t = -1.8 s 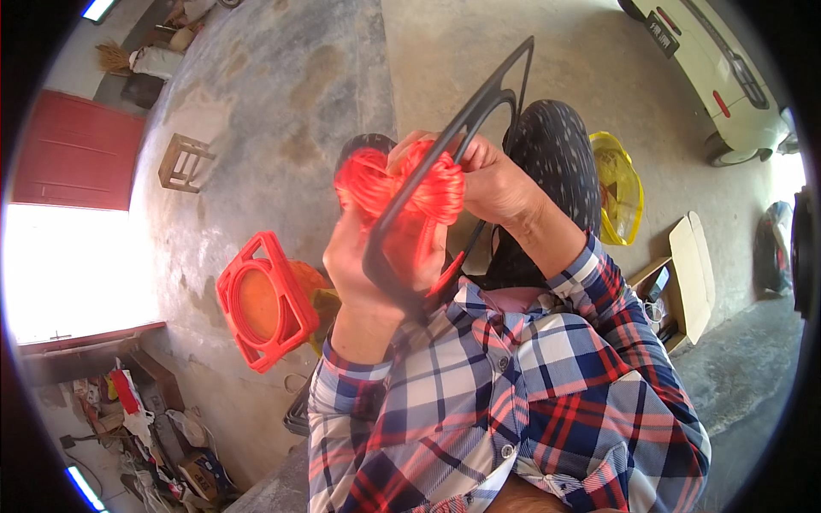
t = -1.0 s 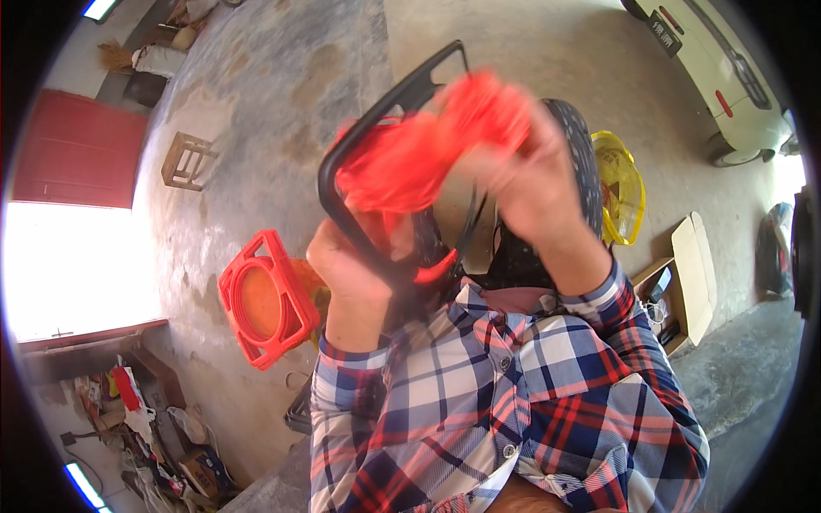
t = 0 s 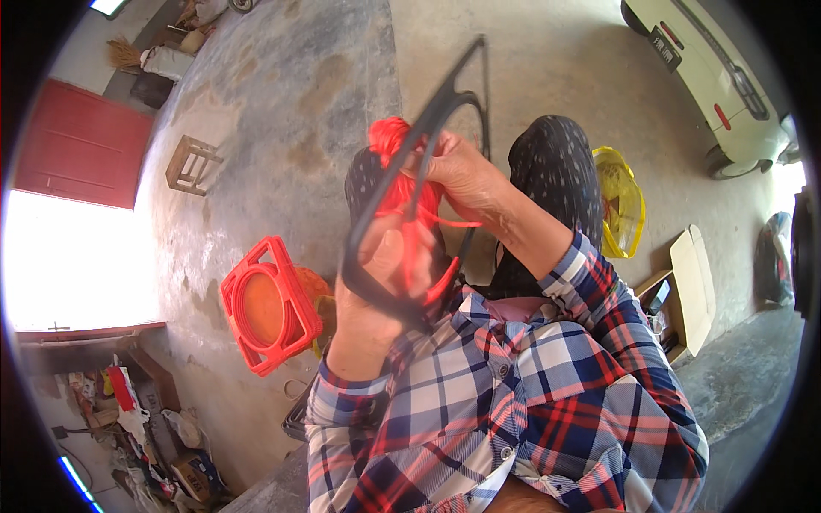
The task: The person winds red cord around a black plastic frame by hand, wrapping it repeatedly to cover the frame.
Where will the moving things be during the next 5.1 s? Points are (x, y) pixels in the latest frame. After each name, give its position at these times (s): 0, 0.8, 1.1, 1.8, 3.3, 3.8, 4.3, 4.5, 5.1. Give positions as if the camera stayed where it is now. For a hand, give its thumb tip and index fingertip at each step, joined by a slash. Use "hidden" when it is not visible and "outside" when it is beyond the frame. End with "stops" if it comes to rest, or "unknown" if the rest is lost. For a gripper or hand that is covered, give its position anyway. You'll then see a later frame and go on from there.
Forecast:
black plastic frame: (421, 186) (404, 190) (371, 199) (354, 210) (364, 204) (353, 208) (471, 218) (399, 200) (367, 204)
bundle of red cord: (404, 177) (390, 179) (481, 140) (478, 231) (564, 138) (473, 232) (421, 254) (365, 207) (560, 138)
left hand: (372, 231)/(402, 212) (321, 212)/(387, 182) (324, 220)/(347, 212) (309, 233)/(347, 229) (306, 235)/(338, 204) (310, 228)/(341, 207) (416, 255)/(430, 232) (355, 237)/(384, 208) (315, 235)/(334, 204)
right hand: (395, 164)/(387, 145) (428, 197)/(423, 139) (546, 81)/(496, 56) (456, 223)/(471, 201) (589, 79)/(549, 77) (458, 235)/(471, 209) (433, 242)/(363, 213) (428, 182)/(415, 145) (581, 98)/(548, 90)

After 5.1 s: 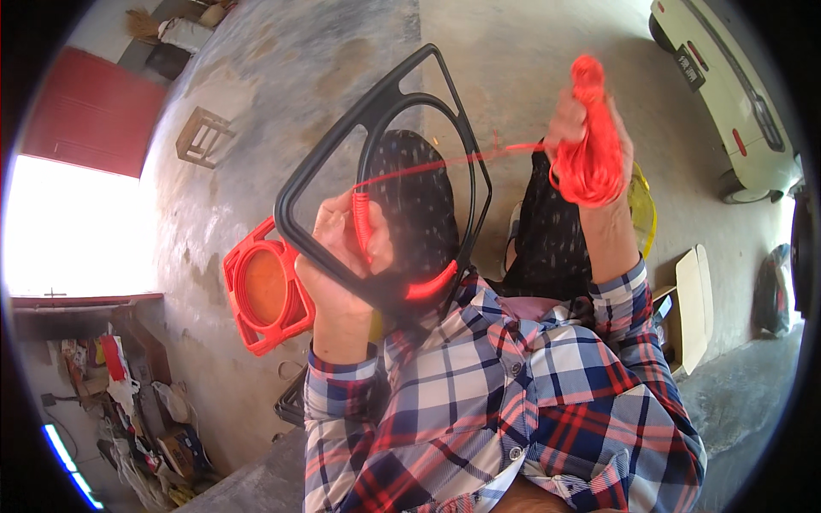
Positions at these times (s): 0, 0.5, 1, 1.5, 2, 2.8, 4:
black plastic frame: (389, 190) (431, 181) (407, 180) (399, 182) (443, 176) (438, 175) (510, 199)
bundle of red cord: (589, 144) (439, 185) (380, 188) (581, 156) (425, 164) (402, 201) (438, 185)
left hand: (332, 217)/(354, 187) (398, 214)/(416, 192) (381, 212)/(394, 185) (366, 211)/(370, 178) (402, 214)/(417, 180) (388, 207)/(417, 186) (419, 232)/(488, 224)
right hand: (613, 107)/(582, 95) (423, 160)/(421, 157) (464, 248)/(434, 188) (607, 110)/(568, 102) (429, 130)/(426, 135) (459, 188)/(438, 144) (446, 132)/(400, 142)

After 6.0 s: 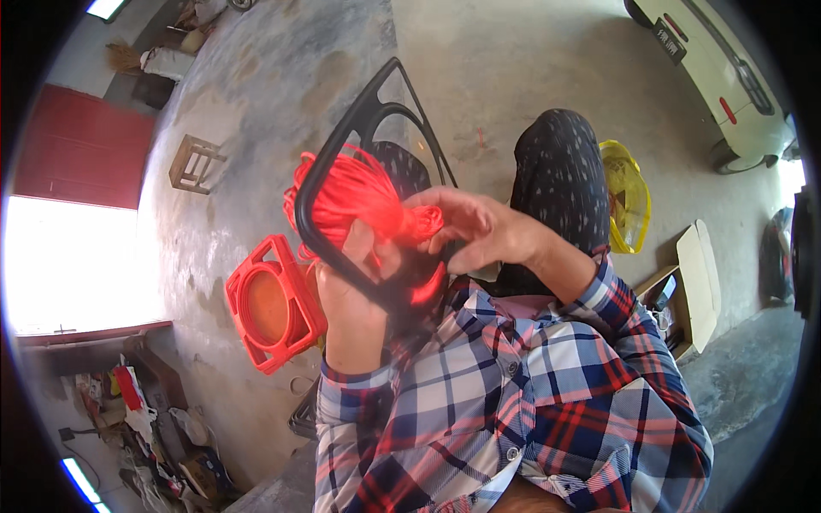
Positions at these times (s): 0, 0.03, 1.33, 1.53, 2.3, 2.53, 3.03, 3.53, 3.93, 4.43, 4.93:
black plastic frame: (378, 186) (378, 188) (364, 195) (382, 182) (389, 184) (385, 190) (350, 205) (369, 189) (402, 184) (388, 187) (368, 194)
bundle of red cord: (362, 205) (360, 207) (480, 231) (448, 215) (372, 197) (484, 142) (538, 176) (457, 234) (432, 192) (372, 223) (536, 114)
left hand: (346, 220)/(364, 207) (352, 220)/(366, 206) (313, 221)/(362, 217) (350, 220)/(371, 192) (365, 221)/(371, 195) (350, 234)/(362, 184) (292, 218)/(332, 216) (320, 209)/(378, 227) (373, 231)/(400, 197) (362, 225)/(381, 191) (340, 233)/(346, 186)
right hand: (445, 262)/(409, 216) (437, 263)/(405, 214) (454, 218)/(466, 199) (422, 197)/(430, 186) (433, 261)/(404, 198) (543, 93)/(507, 78) (540, 132)/(520, 148) (434, 224)/(449, 211) (410, 160)/(410, 168) (442, 217)/(412, 176) (582, 82)/(549, 71)

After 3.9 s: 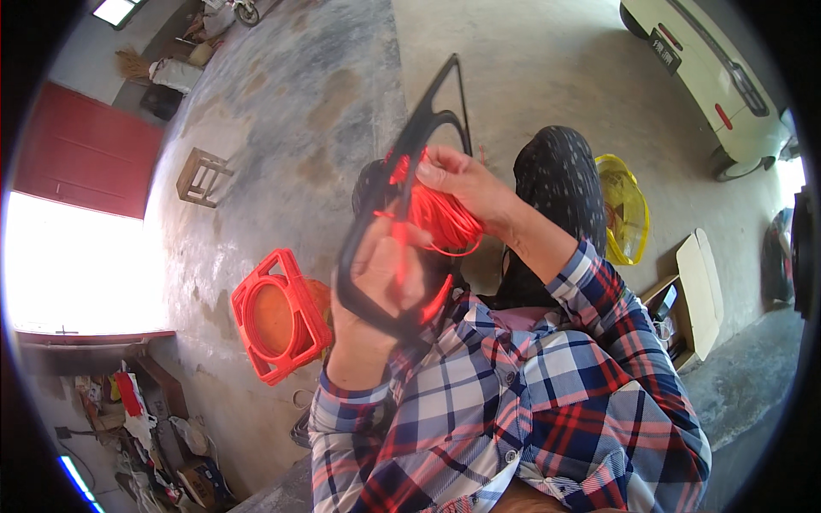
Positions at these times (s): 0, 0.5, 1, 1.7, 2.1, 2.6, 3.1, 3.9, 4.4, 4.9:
black plastic frame: (407, 199) (394, 202) (376, 208) (440, 208) (385, 206) (372, 207) (384, 200) (395, 201) (374, 206) (454, 209)
bundle of red cord: (436, 208) (379, 234) (533, 134) (398, 193) (362, 228) (542, 149) (440, 231) (374, 216) (478, 239) (406, 251)
left hand: (379, 241)/(405, 212) (370, 235)/(388, 205) (349, 243)/(355, 201) (376, 246)/(413, 221) (362, 243)/(374, 209) (339, 242)/(342, 201) (345, 231)/(367, 205) (379, 237)/(381, 200) (338, 237)/(357, 215) (425, 258)/(423, 223)
right hand: (416, 178)/(416, 185) (443, 231)/(416, 192) (576, 102)/(545, 92) (399, 166)/(388, 167) (438, 234)/(411, 195) (559, 107)/(523, 93) (422, 221)/(429, 201) (435, 236)/(419, 180) (468, 201)/(462, 191) (398, 205)/(385, 206)

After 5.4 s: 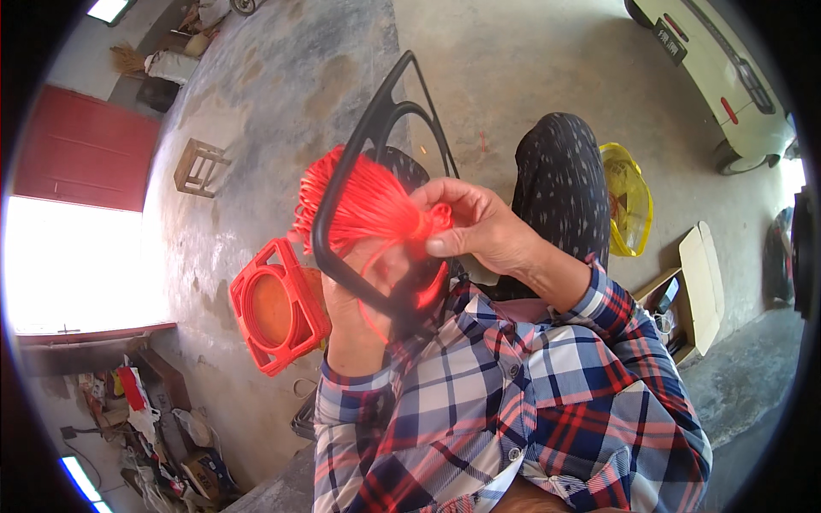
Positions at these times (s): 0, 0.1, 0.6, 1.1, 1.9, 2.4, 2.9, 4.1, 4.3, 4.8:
black plastic frame: (386, 190) (385, 187) (372, 193) (479, 205) (386, 188) (396, 182) (431, 189) (358, 203) stops
bundle of red cord: (366, 205) (374, 205) (457, 206) (405, 227) (473, 155) (441, 206) (389, 213) (571, 165) (571, 170) (536, 206)
left hand: (365, 242)/(362, 201) (371, 241)/(364, 198) (342, 231)/(357, 208) (390, 229)/(444, 217) (376, 241)/(369, 190) (366, 218)/(392, 189) (354, 221)/(395, 185) (293, 229)/(311, 206) (284, 220)/(322, 208) (297, 212)/(338, 227)
right hand: (436, 249)/(413, 204) (438, 231)/(424, 190) (461, 198)/(470, 175) (394, 196)/(378, 195) (520, 120)/(488, 108) (417, 185)/(422, 175) (421, 173)/(397, 152) (571, 108)/(546, 120) (573, 119)/(550, 133) (526, 158)/(516, 169)

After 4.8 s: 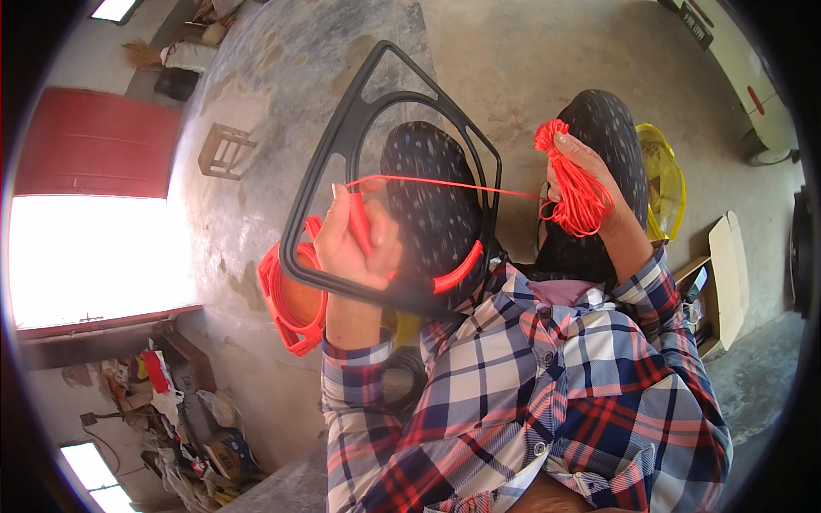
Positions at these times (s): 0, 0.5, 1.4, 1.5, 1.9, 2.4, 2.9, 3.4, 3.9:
black plastic frame: (391, 182) (403, 176) (476, 162) (439, 161) (436, 162) (401, 172) (529, 184) (441, 161) (404, 169)
bundle of red cord: (573, 183) (561, 194) (435, 174) (394, 173) (476, 162) (536, 199) (463, 232) (418, 198) (553, 190)
left hand: (329, 186)/(373, 201) (347, 180)/(388, 199) (408, 209)/(452, 181) (407, 203)/(430, 165) (377, 204)/(410, 155) (362, 199)/(389, 184) (448, 209)/(461, 187) (365, 213)/(404, 147) (356, 198)/(377, 172)
right hand: (564, 134)/(553, 145) (541, 151)/(532, 156) (461, 155)/(432, 129) (492, 188)/(459, 141) (535, 152)/(516, 104) (527, 161)/(512, 160) (453, 163)/(425, 162) (492, 167)/(471, 118) (532, 142)/(522, 142)

